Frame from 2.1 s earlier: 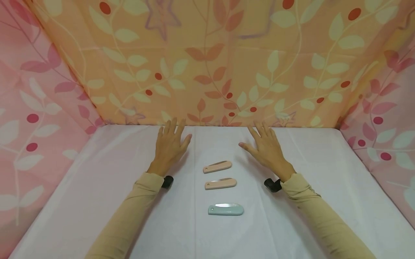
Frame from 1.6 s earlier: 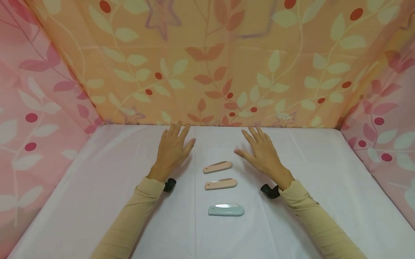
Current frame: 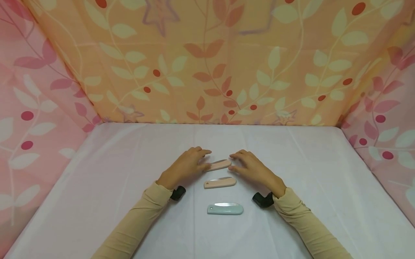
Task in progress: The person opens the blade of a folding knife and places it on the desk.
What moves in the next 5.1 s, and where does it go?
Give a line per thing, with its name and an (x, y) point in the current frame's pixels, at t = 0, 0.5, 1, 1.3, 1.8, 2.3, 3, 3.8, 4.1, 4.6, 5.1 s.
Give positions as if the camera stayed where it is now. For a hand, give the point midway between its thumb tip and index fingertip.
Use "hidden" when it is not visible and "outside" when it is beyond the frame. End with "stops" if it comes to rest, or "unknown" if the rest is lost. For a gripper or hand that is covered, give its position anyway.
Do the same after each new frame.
pink folding knife: (218, 165) (218, 166) (218, 167) (219, 165) (220, 159) (223, 155) (216, 168) (216, 169) stops
left hand: (210, 160) (209, 169) (209, 170) (209, 167) (210, 161) (214, 160) (218, 162) (216, 162) (214, 160) (215, 161) (216, 165)
right hand: (229, 163) (230, 166) (230, 166) (230, 164) (232, 156) (231, 152) (223, 161) stops

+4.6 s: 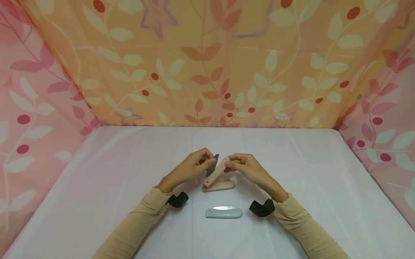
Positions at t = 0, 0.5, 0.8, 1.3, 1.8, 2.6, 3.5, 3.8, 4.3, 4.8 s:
pink folding knife: (217, 172) (216, 174) (217, 172) (220, 169) (219, 171) (219, 174) (225, 167) (228, 164) (231, 158) (235, 152)
left hand: (213, 163) (214, 167) (213, 164) (210, 162) (210, 163) (210, 164) (209, 161) (207, 160) (206, 156) (206, 156)
right hand: (224, 163) (222, 164) (223, 163) (226, 160) (224, 164) (223, 167) (229, 160) (232, 157) (238, 150) (243, 144)

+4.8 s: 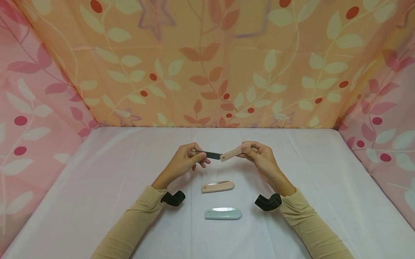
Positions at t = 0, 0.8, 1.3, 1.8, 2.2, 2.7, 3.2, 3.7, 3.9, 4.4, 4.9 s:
pink folding knife: (234, 153) (236, 147) (232, 145) (229, 149) (224, 158) (225, 157) (229, 157) (225, 149) (225, 146) stops
left hand: (205, 157) (206, 157) (201, 146) (198, 144) (196, 143) (196, 144) (198, 152) (196, 146) stops
right hand: (242, 145) (246, 143) (243, 144) (238, 150) (231, 163) (233, 161) (237, 158) (234, 149) (233, 145) stops

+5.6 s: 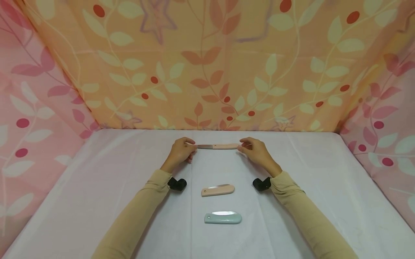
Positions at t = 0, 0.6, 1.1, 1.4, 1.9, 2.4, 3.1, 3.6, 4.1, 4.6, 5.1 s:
left hand: (195, 145) (196, 147) (202, 158) (203, 163) (207, 173) (214, 187) (215, 191) (216, 188) (215, 185) (214, 181) (213, 181)
right hand: (239, 144) (239, 154) (236, 164) (235, 171) (234, 185) (232, 191) (231, 190) (230, 184) (229, 184) (231, 183) (233, 181)

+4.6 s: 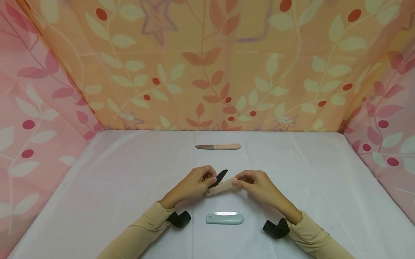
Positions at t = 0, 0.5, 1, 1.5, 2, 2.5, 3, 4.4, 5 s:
pink folding knife: (222, 187) (224, 186) (220, 191) (222, 192) (224, 192) (228, 188) (231, 186) (240, 177) (243, 168)
left hand: (216, 182) (215, 182) (218, 181) (220, 183) (219, 184) (216, 180) (214, 179) (212, 176) (212, 172)
right hand: (233, 183) (234, 181) (232, 184) (229, 188) (230, 189) (233, 185) (236, 183) (245, 171) (250, 163)

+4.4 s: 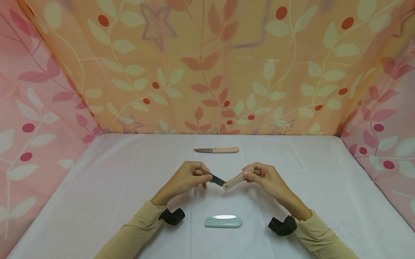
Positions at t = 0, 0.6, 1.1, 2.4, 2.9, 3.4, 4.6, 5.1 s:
pink folding knife: (238, 179) (241, 171) (243, 168) (238, 168) (236, 168) (233, 167) (229, 160) (229, 161)
left hand: (211, 179) (210, 175) (210, 177) (207, 175) (203, 172) (198, 166) (198, 161) (198, 160)
right hand: (244, 174) (248, 166) (251, 163) (247, 167) (248, 168) (247, 167) (240, 158) (241, 158)

